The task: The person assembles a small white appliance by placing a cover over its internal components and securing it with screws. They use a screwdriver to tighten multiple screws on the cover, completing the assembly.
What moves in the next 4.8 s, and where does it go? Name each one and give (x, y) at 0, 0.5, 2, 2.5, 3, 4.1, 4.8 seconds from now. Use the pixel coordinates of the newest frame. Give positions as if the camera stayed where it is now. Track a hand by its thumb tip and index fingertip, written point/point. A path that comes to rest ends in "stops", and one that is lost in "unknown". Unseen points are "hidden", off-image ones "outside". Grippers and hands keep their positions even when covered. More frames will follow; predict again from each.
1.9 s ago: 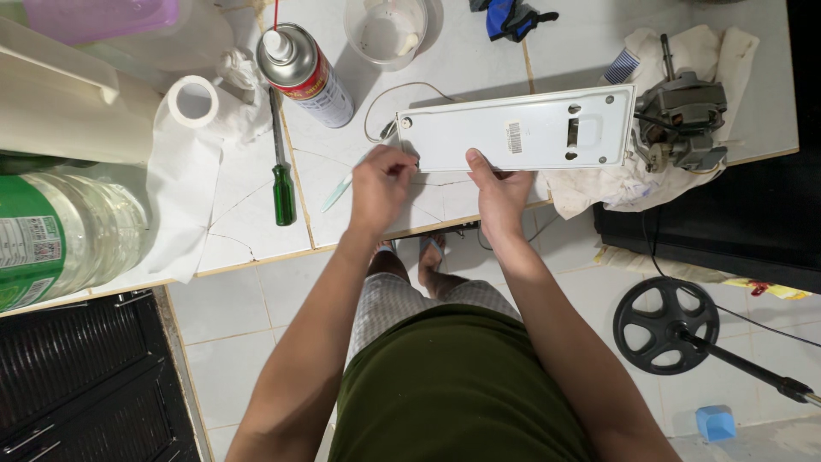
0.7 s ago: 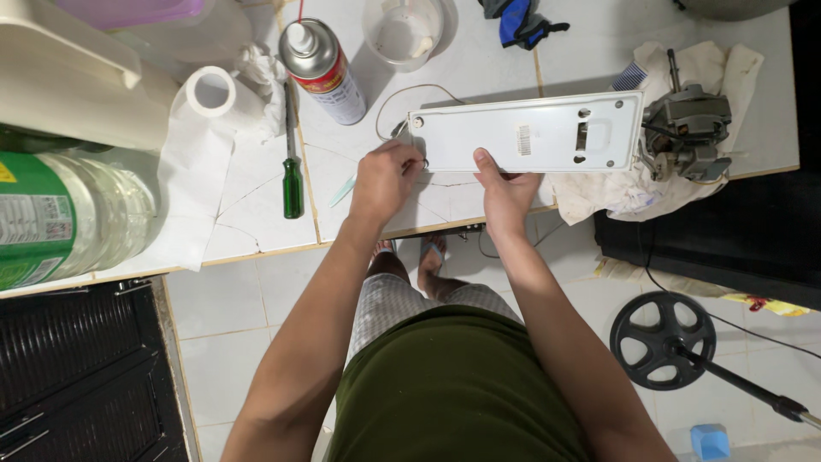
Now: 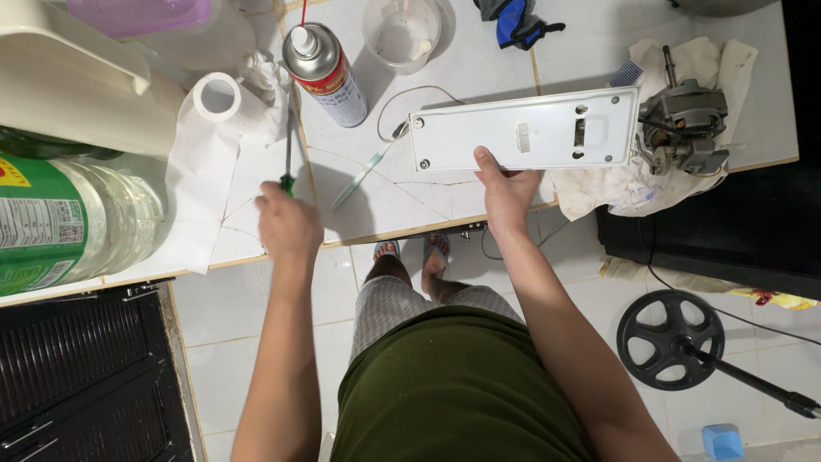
green-handled screwdriver: (287, 173) (352, 182) (369, 137) (370, 124) (375, 125) (372, 126) (368, 129)
left hand: (295, 199)/(280, 191) (352, 194)/(342, 185) (351, 125)/(342, 132) (357, 105)/(331, 97) (371, 123)/(348, 109) (350, 102)/(334, 119) (367, 134)/(351, 133)

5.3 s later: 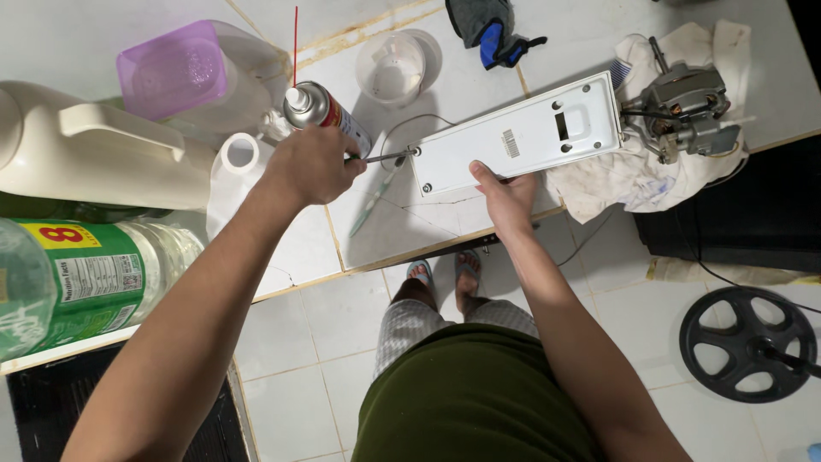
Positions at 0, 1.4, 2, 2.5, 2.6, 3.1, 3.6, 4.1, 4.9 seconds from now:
green-handled screwdriver: (355, 162) (353, 174) (344, 168) (342, 219) (343, 218) (350, 223) (351, 234) (363, 227) (350, 220)
left hand: (362, 167)/(359, 163) (354, 178)/(340, 174) (344, 174)/(335, 167) (347, 220)/(341, 216) (349, 222)/(340, 219) (353, 226)/(346, 224) (352, 246)/(342, 234) (361, 246)/(359, 217) (364, 214)/(359, 206)
right hand: (474, 164)/(481, 161) (449, 180)/(459, 171) (447, 180)/(458, 170) (446, 179)/(456, 171) (446, 178)/(456, 172) (447, 177)/(457, 169) (450, 176)/(461, 164) (449, 176)/(461, 166) (445, 175)/(456, 174)

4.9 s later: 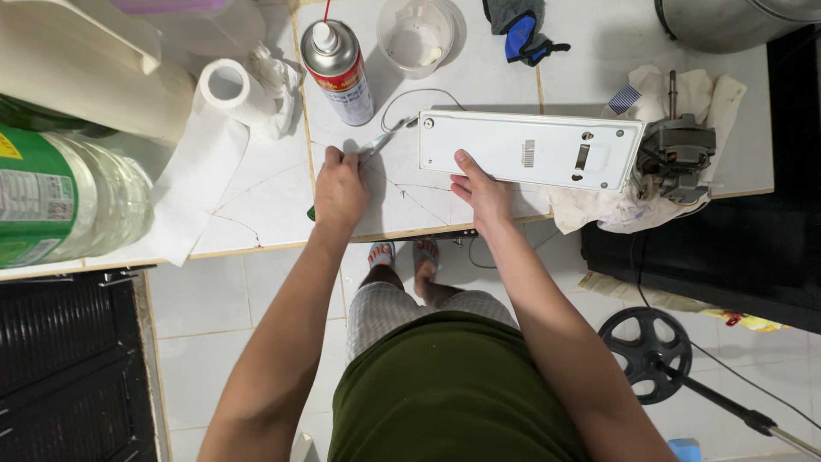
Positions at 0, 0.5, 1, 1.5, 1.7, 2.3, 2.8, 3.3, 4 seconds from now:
green-handled screwdriver: (346, 177) (351, 161) (344, 172) stops
left hand: (359, 173)/(356, 163) (354, 165)/(353, 154) (335, 157)/(339, 140) (397, 199)/(398, 187) (395, 208)/(404, 188) (398, 198)/(396, 196) (403, 182)/(406, 182) (421, 173)/(422, 167) (460, 157)/(472, 149)
right hand: (459, 157)/(465, 157) (460, 158)/(463, 157) (463, 156)/(464, 156) (467, 159)/(468, 157) (488, 152)/(498, 148) (494, 151)/(507, 148) (491, 153)/(504, 150) (490, 152)/(500, 147) (498, 155)/(490, 155)

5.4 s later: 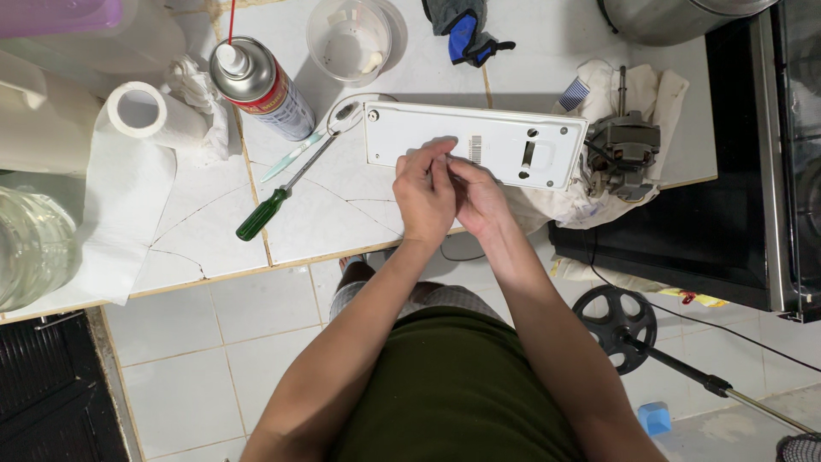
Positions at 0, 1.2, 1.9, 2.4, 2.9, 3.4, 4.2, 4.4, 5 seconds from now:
small black rubber foot: hidden hidden (426, 162) (429, 164) (428, 162) (429, 164) (429, 161) (427, 158) (362, 148)
left hand: (439, 159)/(451, 144) (425, 160)/(428, 157) (407, 166)/(409, 160) (425, 164)/(427, 163) (420, 164)/(425, 160) (420, 165)/(424, 161) (424, 163)/(422, 161) (422, 161)/(421, 157) (354, 150)/(361, 144)

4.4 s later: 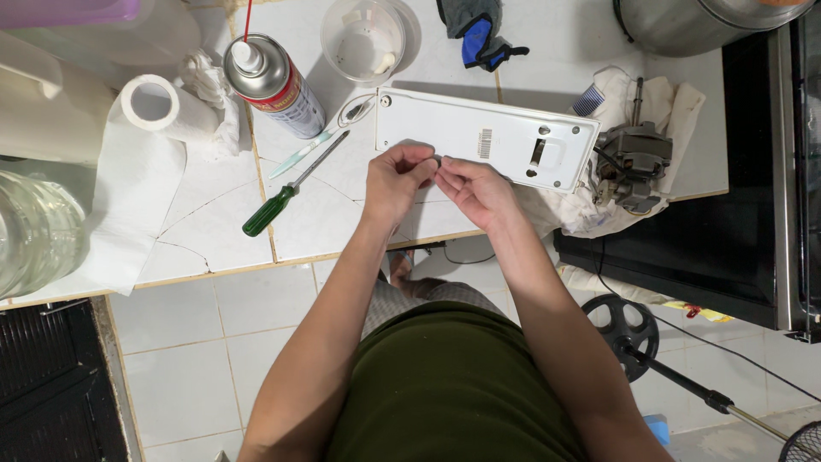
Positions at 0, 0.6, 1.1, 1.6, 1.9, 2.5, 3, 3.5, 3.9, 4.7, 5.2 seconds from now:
green-handled screwdriver: (291, 189) (291, 189) (291, 189) (291, 189) (291, 189) (291, 189) (291, 189) (291, 189) (291, 189) (293, 182) (309, 198)
small black rubber foot: (437, 159) (372, 145) (379, 140) (383, 138) (386, 133) (386, 135) (390, 137) (398, 138) (404, 141) (395, 163) (395, 163)
left hand: (432, 162)/(431, 157) (364, 147)/(372, 142) (372, 144)/(374, 141) (380, 142)/(378, 141) (382, 143)/(382, 135) (385, 148)/(377, 139) (384, 141)/(379, 142) (387, 140)/(380, 139) (383, 145)/(385, 139) (296, 199)/(285, 180) (301, 223)/(301, 189)

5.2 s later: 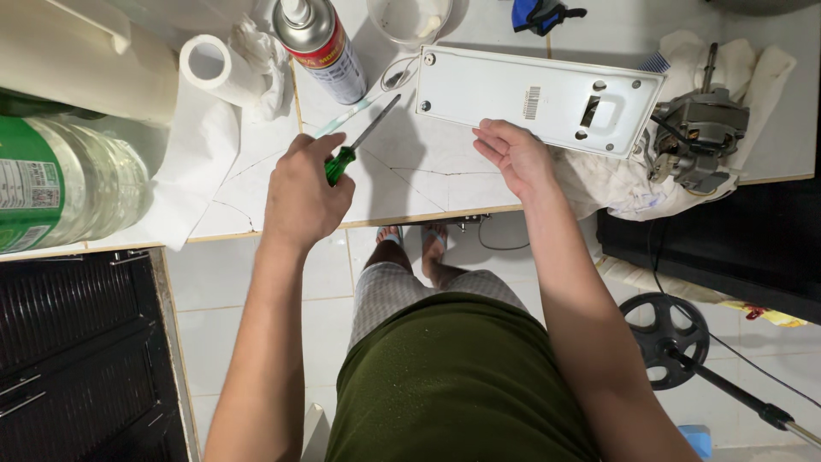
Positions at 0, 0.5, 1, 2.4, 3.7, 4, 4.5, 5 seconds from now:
white appliance housing with cover: (536, 100) (539, 101) (541, 102) (544, 99) (557, 107) stops
green-handled screwdriver: (349, 153) (365, 144) (369, 144) (377, 97) (382, 117) (387, 111) (379, 119) (393, 124)
left hand: (340, 176)/(342, 143) (353, 159)/(351, 141) (356, 159)/(356, 141) (359, 96)/(351, 81) (375, 119)/(357, 101) (385, 117)/(359, 86) (361, 124)/(364, 116) (385, 129)/(386, 109)
right hand: (491, 125)/(488, 124) (493, 125)/(489, 124) (494, 126)/(489, 125) (497, 120)/(492, 120) (511, 117)/(515, 110) stops

